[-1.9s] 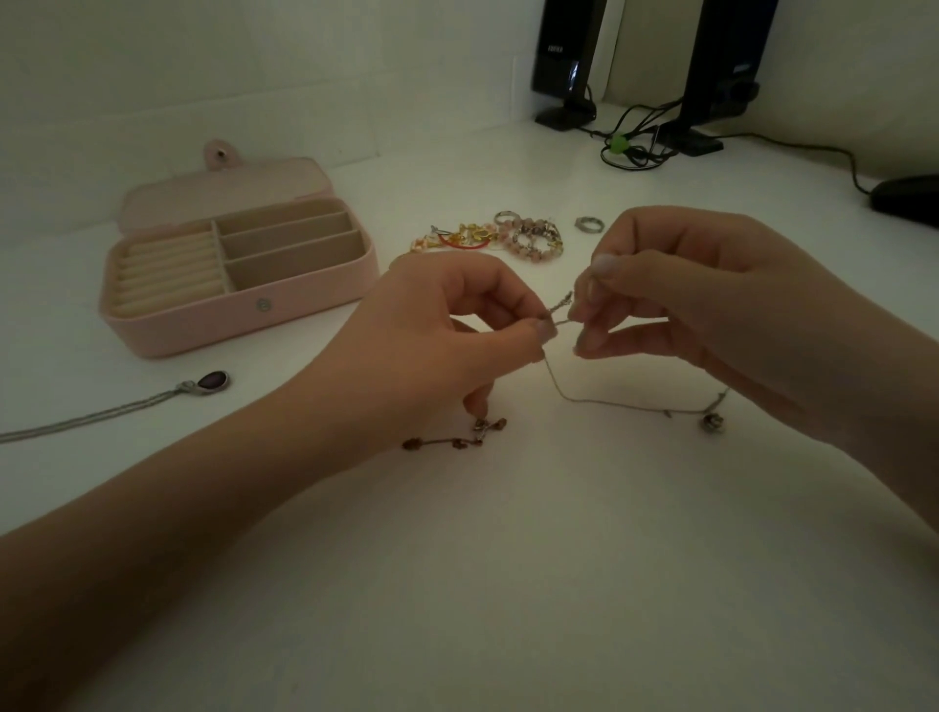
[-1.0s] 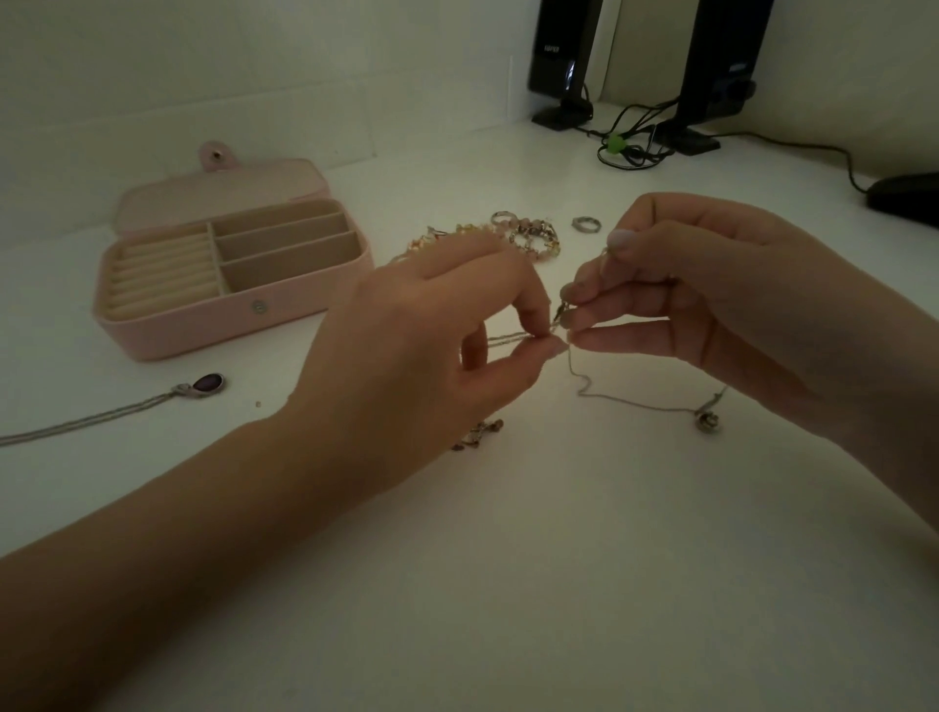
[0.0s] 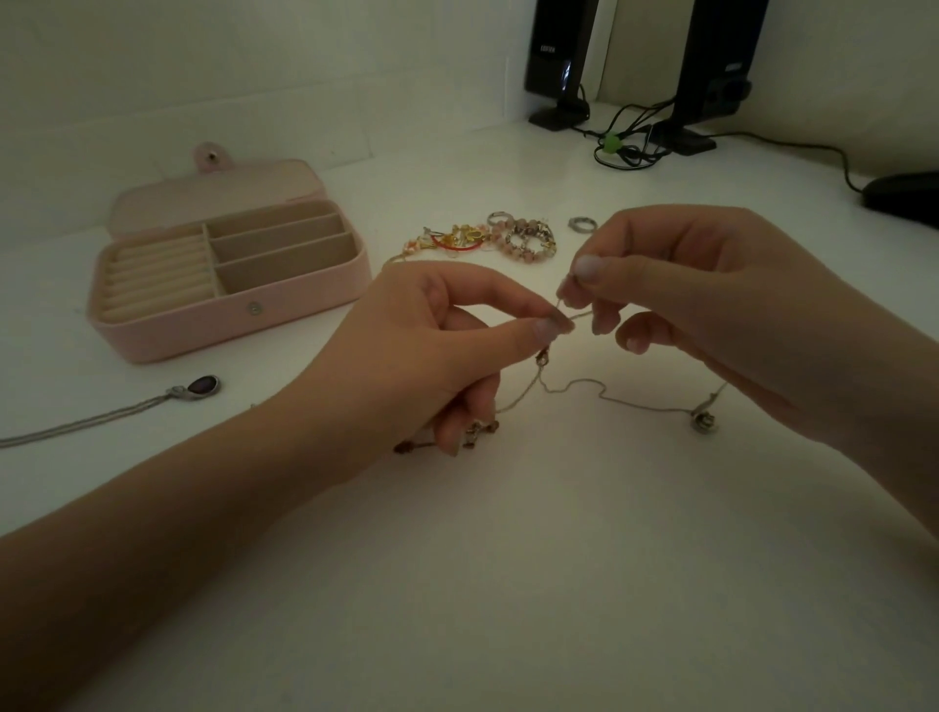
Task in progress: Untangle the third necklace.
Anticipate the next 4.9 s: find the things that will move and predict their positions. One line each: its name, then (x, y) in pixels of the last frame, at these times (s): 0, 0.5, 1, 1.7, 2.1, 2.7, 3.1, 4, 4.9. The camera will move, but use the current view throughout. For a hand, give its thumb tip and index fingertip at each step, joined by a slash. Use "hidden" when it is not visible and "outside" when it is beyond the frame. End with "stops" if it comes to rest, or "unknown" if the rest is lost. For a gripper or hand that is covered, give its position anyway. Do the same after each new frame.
thin silver necklace with round pendant: (602, 389) (602, 389) (601, 388) (556, 385) (549, 386) (545, 387) (540, 386) stops
left hand: (572, 322)/(572, 335) (547, 313)/(562, 339) (543, 321)/(542, 343) (530, 326)/(523, 344) (518, 334)/(518, 344) (533, 338)/(531, 350) (528, 328)/(523, 342) (529, 332)/(529, 348) (527, 326)/(521, 339)
right hand: (567, 272)/(564, 299) (570, 278)/(561, 292) (533, 312)/(528, 313) (527, 343)/(521, 337) (527, 325)/(525, 331) (536, 341)/(537, 345) (522, 327)/(524, 332) (530, 341)/(536, 348) (531, 334)/(530, 344)

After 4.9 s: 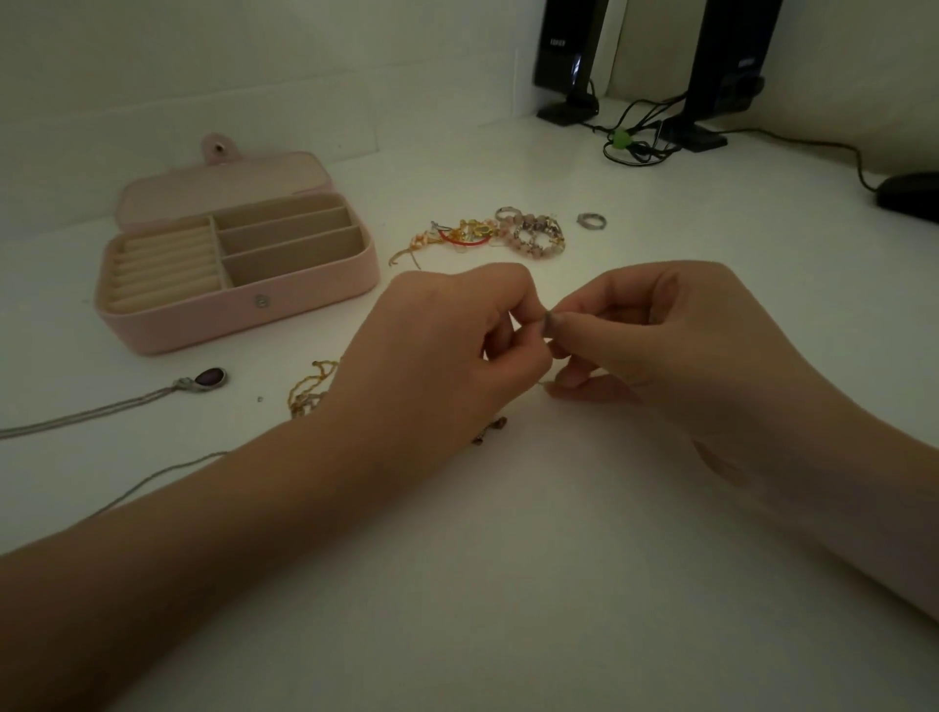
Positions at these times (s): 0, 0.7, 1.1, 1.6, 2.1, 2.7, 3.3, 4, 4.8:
thin silver necklace with round pendant: (544, 382) (544, 381) (536, 365) (575, 377) (581, 379) (601, 391) (598, 412) (608, 394) (605, 400)
left hand: (536, 322)/(530, 334) (540, 302)/(532, 311) (515, 278)/(517, 292) (538, 294)/(536, 318) (544, 307)/(545, 327) (533, 294)/(547, 321) (550, 297)/(569, 343) (533, 288)/(558, 321) (528, 279)/(536, 309)
right hand: (540, 330)/(540, 340) (544, 336)/(548, 335) (547, 318)/(550, 323) (534, 314)/(531, 315) (547, 313)/(542, 318) (543, 299)/(538, 289) (567, 277)/(562, 291) (584, 273)/(557, 293) (558, 291)/(550, 321)

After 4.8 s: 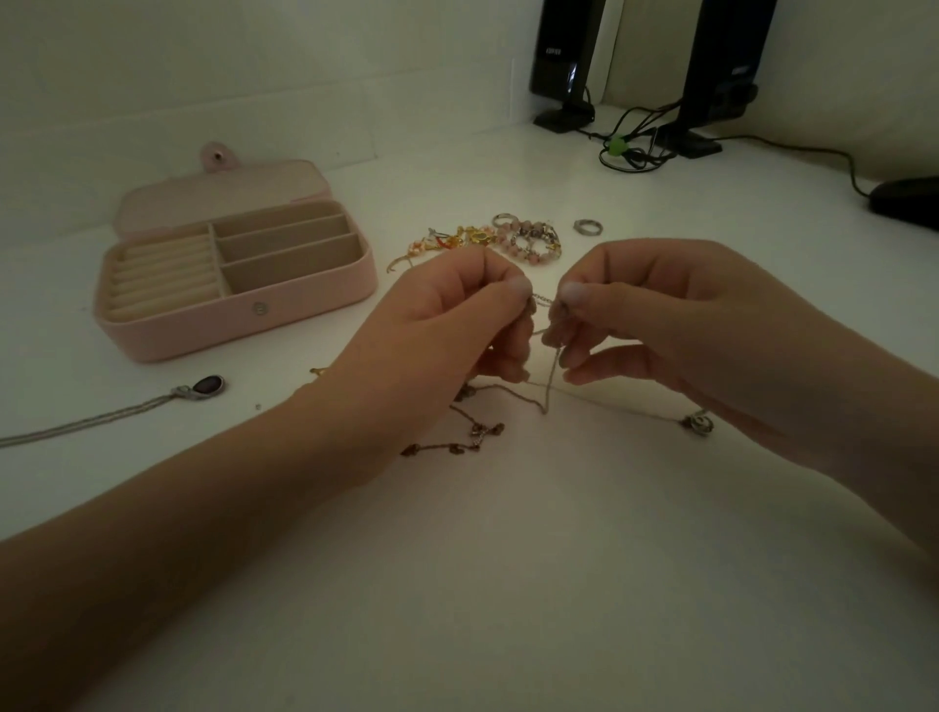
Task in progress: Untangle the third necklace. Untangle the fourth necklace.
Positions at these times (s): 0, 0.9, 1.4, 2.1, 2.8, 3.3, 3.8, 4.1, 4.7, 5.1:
thin silver necklace with round pendant: (602, 407) (599, 425) (581, 422) (519, 430) (602, 193) (641, 84) (587, 313) (611, 447) (610, 509) (611, 532)
rose-gold necklace with small charms: (478, 432) (471, 444) (477, 438) (484, 437) (502, 421) (552, 385) (570, 388) stops
left hand: (524, 287)/(532, 317) (540, 295)/(528, 335) (545, 326)/(576, 346) (486, 284)/(513, 289) (472, 206)/(515, 214) (455, 66)/(608, 12) (579, 455)/(609, 496) (637, 621)/(663, 613) (630, 310)/(635, 273) (604, 248)/(629, 291)
right hand: (555, 298)/(546, 328) (567, 296)/(574, 317) (648, 262)/(640, 271) (595, 265)/(556, 306) (730, 140)/(714, 175) (716, 124)/(693, 170) (718, 150)/(688, 186) (662, 224)/(645, 247) (627, 255)/(589, 266) (625, 225)/(558, 238)

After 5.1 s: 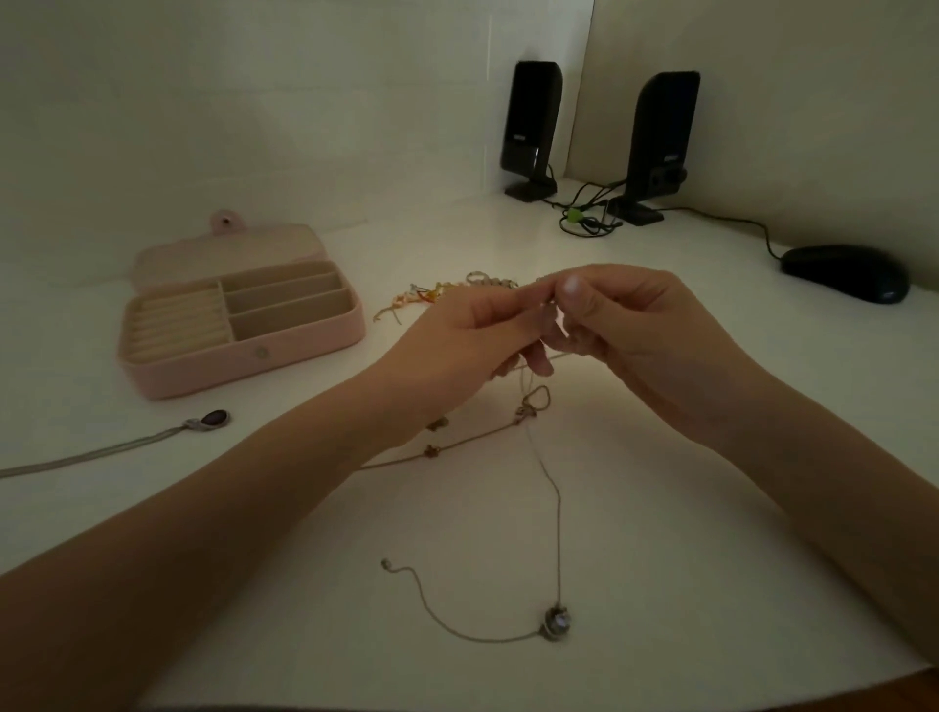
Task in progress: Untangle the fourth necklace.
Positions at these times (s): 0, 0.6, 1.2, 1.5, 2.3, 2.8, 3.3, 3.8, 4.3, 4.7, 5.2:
thin silver necklace with round pendant: (559, 536) (563, 526) (564, 504) (565, 502) (569, 494) (570, 493) (570, 492) (569, 493) (569, 493) (576, 483) (577, 481)
left hand: (548, 304)/(568, 337) (492, 269)/(534, 294) (513, 291)/(527, 304) (523, 305)/(531, 309) (535, 318)/(536, 330) (534, 312)/(531, 320) (547, 324)/(554, 321) (564, 347)/(568, 330) (543, 318)/(530, 338) (537, 303)/(537, 337) (534, 300)/(536, 330)
right hand: (558, 287)/(512, 296) (550, 298)/(514, 314) (542, 325)/(518, 327) (543, 316)/(522, 325) (545, 327)/(527, 339) (538, 348)/(529, 364) (543, 353)/(522, 357) (548, 358)/(526, 374) (548, 353)/(516, 368) (549, 332)/(541, 329) (539, 331)/(535, 345)

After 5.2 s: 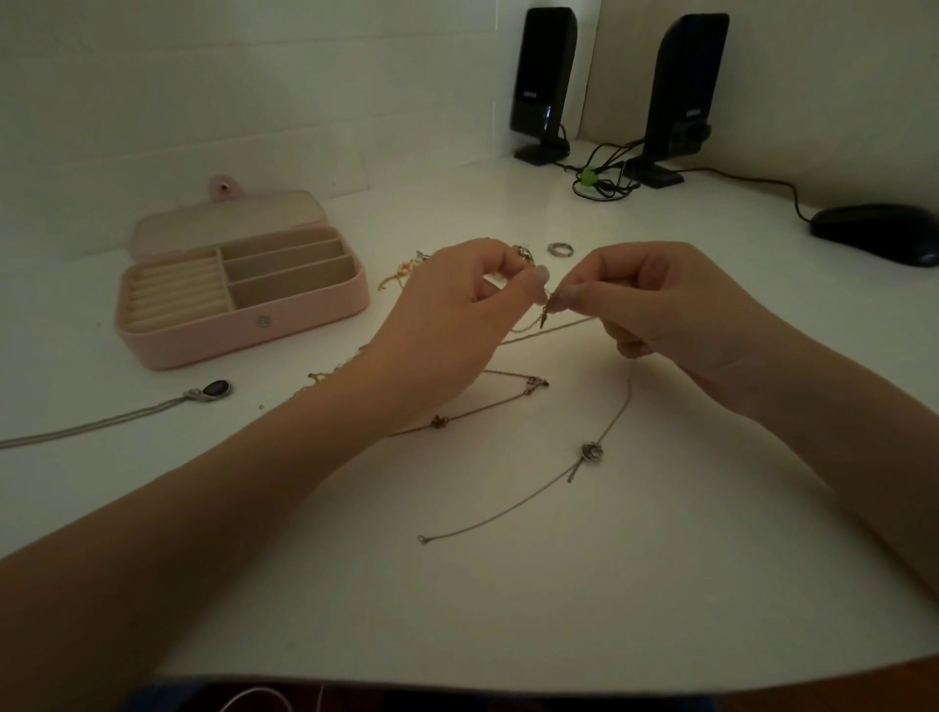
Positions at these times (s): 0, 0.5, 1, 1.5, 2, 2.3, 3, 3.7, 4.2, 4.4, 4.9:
left hand: (548, 261)/(550, 294) (544, 260)/(552, 301) (540, 268)/(551, 305) (546, 277)/(553, 308) (548, 275)/(554, 310) (543, 276)/(551, 307) (554, 270)/(547, 298) (550, 285)/(539, 304) (562, 315)/(552, 317) (553, 312)/(551, 316) (550, 309)/(544, 309)
right hand: (553, 295)/(548, 311) (551, 295)/(541, 299) (540, 299)/(537, 296) (538, 294)/(537, 297) (543, 300)/(541, 303) (559, 296)/(554, 296) (541, 310)/(527, 307) (558, 309)/(548, 312) (547, 312)/(552, 322) (542, 317)/(550, 327) (536, 317)/(532, 335)

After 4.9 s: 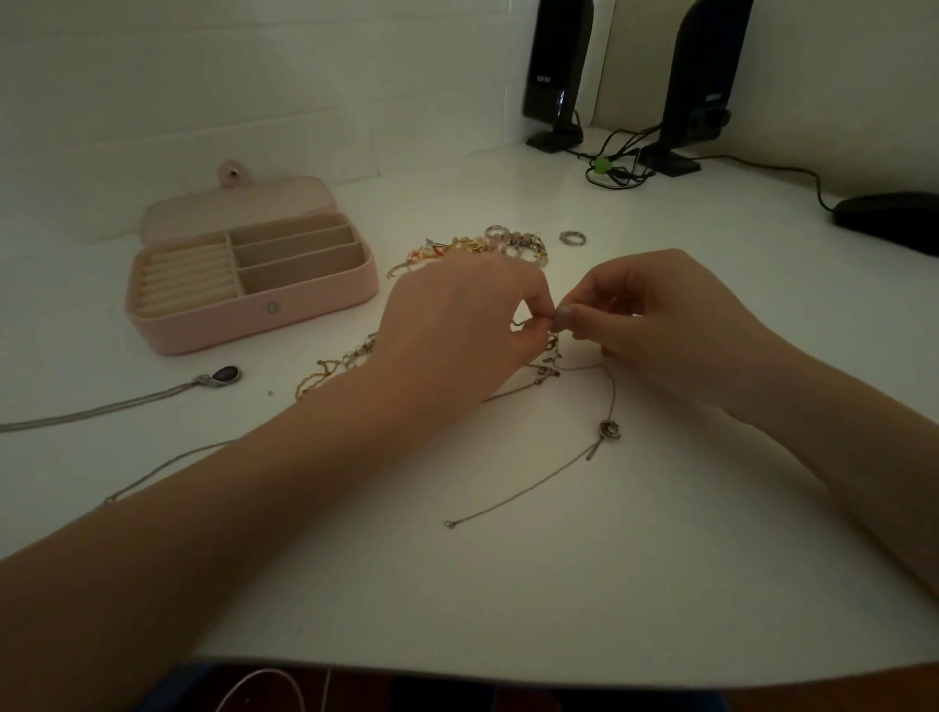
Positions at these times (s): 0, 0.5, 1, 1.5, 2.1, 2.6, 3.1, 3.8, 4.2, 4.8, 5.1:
left hand: (562, 297)/(557, 297) (565, 317)/(552, 314) (541, 305)/(543, 308) (582, 293)/(571, 312) (553, 289)/(558, 309) (537, 293)/(526, 324) (542, 292)/(545, 317) (548, 296)/(550, 311) (548, 296)/(552, 327) (543, 288)/(537, 321) (541, 282)/(535, 317)
right hand: (548, 306)/(544, 323) (553, 324)/(557, 325) (568, 297)/(571, 303) (572, 293)/(559, 313) (574, 306)/(556, 326) (545, 300)/(549, 307) (562, 293)/(570, 309) (574, 283)/(550, 333) (573, 271)/(584, 347) (585, 253)/(570, 339) (575, 268)/(567, 359)

